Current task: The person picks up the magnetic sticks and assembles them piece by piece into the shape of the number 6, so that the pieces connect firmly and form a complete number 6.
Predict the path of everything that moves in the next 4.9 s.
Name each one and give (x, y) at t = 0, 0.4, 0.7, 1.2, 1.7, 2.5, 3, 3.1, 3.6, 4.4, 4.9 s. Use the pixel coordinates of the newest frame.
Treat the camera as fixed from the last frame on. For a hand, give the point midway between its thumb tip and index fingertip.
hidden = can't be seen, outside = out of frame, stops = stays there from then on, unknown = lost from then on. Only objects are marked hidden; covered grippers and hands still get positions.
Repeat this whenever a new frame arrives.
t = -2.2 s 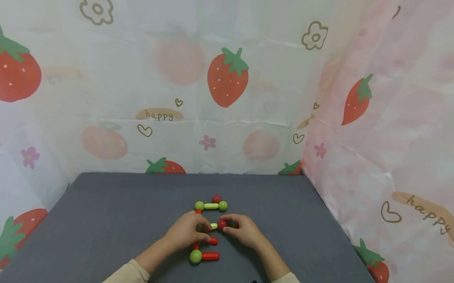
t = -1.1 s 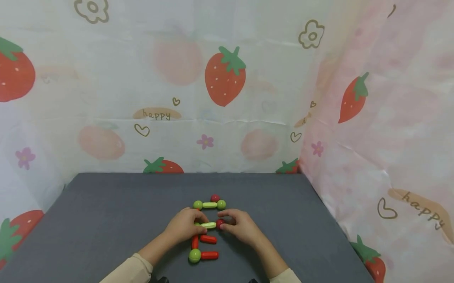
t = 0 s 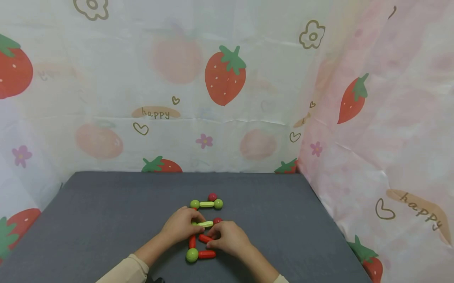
red magnetic stick: (206, 239) (206, 239) (211, 236) (220, 235) (222, 233) (221, 234) stops
left hand: (204, 220) (204, 220) (205, 220) (205, 220) (205, 220) (205, 220) (205, 221) (205, 220) (201, 222) (204, 247) (206, 249)
right hand: (206, 235) (207, 235) (211, 232) (219, 231) (222, 231) (220, 231) stops

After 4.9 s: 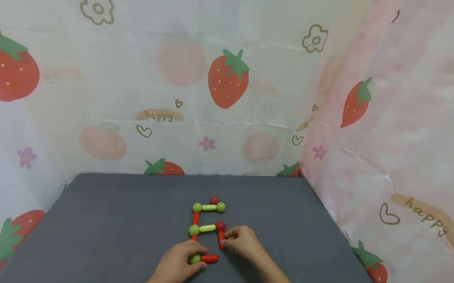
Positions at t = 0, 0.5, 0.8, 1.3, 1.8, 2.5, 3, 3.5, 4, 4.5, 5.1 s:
red magnetic ball: (215, 200) (215, 200) (215, 200) (215, 200) (214, 201) (214, 201) (217, 196) (222, 204) (228, 224) (226, 244) (223, 255)
right hand: (220, 235) (223, 227) (224, 208) (215, 190) (212, 192) (212, 194) (214, 190) (219, 198) (224, 218) (222, 236) (219, 248)

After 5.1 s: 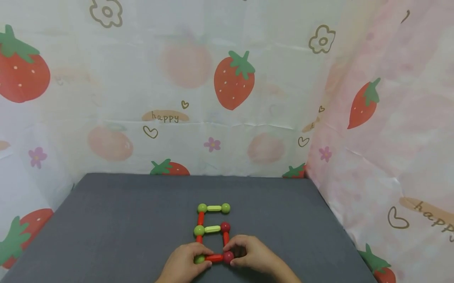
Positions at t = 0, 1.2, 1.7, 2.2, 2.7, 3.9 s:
right hand: (224, 249) (224, 233) (223, 237) stops

